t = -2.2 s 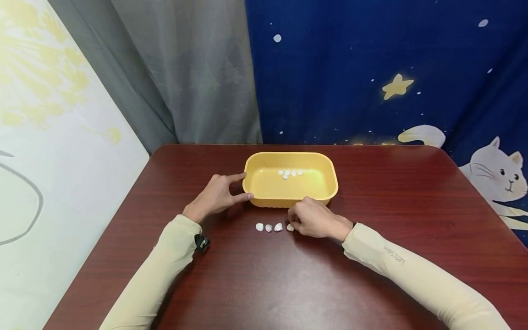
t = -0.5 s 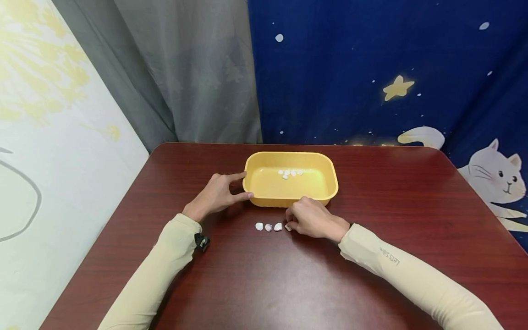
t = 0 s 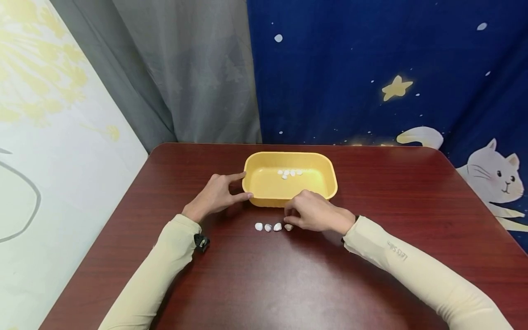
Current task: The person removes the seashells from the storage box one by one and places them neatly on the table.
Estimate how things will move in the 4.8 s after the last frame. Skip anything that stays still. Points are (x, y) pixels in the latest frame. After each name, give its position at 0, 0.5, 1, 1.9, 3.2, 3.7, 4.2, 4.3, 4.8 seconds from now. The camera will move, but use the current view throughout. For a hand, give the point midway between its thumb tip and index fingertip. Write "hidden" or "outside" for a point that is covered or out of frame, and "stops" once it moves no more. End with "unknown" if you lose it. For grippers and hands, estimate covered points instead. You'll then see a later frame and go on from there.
right hand: (283, 223) (285, 214) (288, 174) (284, 175) (277, 173) (277, 173) (279, 175) (279, 174) (281, 179)

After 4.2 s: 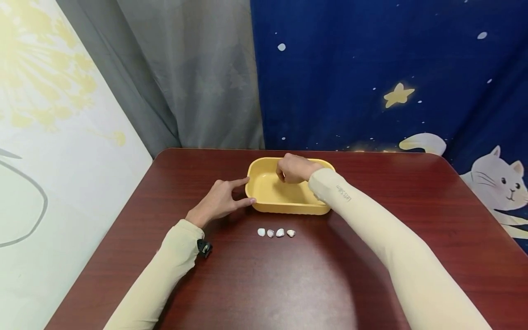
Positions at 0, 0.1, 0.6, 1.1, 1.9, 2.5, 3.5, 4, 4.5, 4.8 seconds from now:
round purple seashell: hidden hidden hidden hidden (302, 218) (302, 231) stops
right hand: (282, 180) (282, 180) (284, 184) (290, 197) (298, 219) (299, 231) (302, 236) (302, 235) (302, 234) (302, 230)

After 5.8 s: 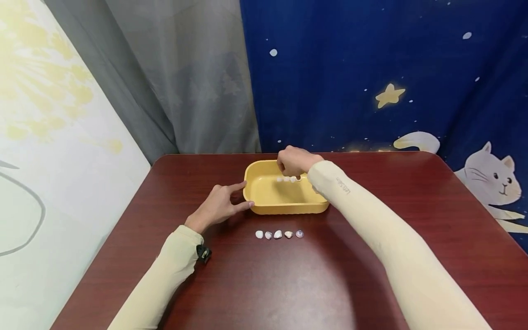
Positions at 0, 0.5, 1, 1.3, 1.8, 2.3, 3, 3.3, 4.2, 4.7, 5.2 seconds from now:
small white seashell: (279, 180) hidden hidden hidden hidden hidden (277, 223) (272, 234) (262, 246) stops
right hand: (280, 174) (274, 175) (272, 176) (278, 181) (281, 180) (280, 194) (272, 228) (267, 237) (258, 248) stops

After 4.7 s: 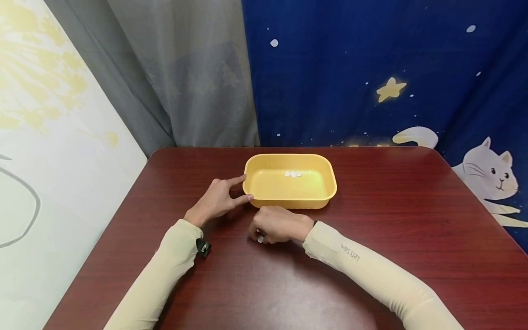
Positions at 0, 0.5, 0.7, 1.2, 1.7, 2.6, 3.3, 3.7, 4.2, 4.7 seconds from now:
right hand: (257, 241) (256, 241) (255, 241) (262, 227) (272, 199) (279, 173) (282, 176) (283, 173) (283, 176) (285, 179)

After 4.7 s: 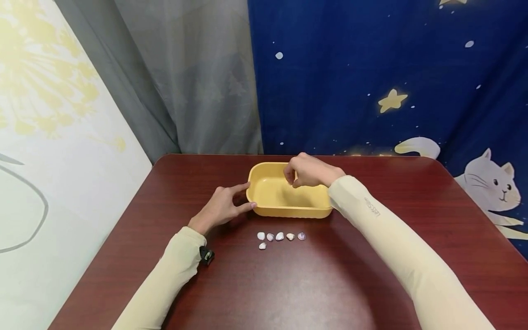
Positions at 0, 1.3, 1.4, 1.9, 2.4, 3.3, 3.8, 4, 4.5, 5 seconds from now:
small ivory seashell: hidden (285, 214) (285, 215) (282, 227) (281, 240) (273, 245) stops
right hand: (289, 186) (281, 216) (280, 218) (279, 231) (276, 241) (268, 248) stops

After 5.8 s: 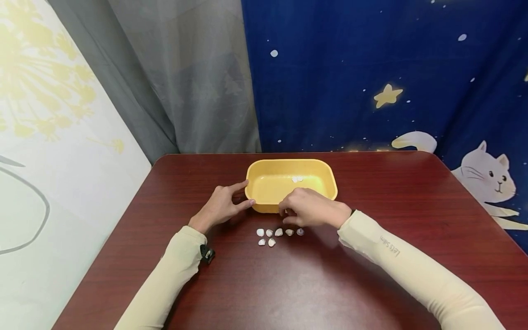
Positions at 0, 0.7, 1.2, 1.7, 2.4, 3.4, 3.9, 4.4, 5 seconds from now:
small pale seashell: (295, 179) (295, 179) (295, 179) hidden hidden hidden hidden (284, 217) (280, 238)
right hand: (280, 221) (291, 179) (290, 180) (291, 177) (287, 179) (289, 174) (284, 182) (279, 216) (277, 237)

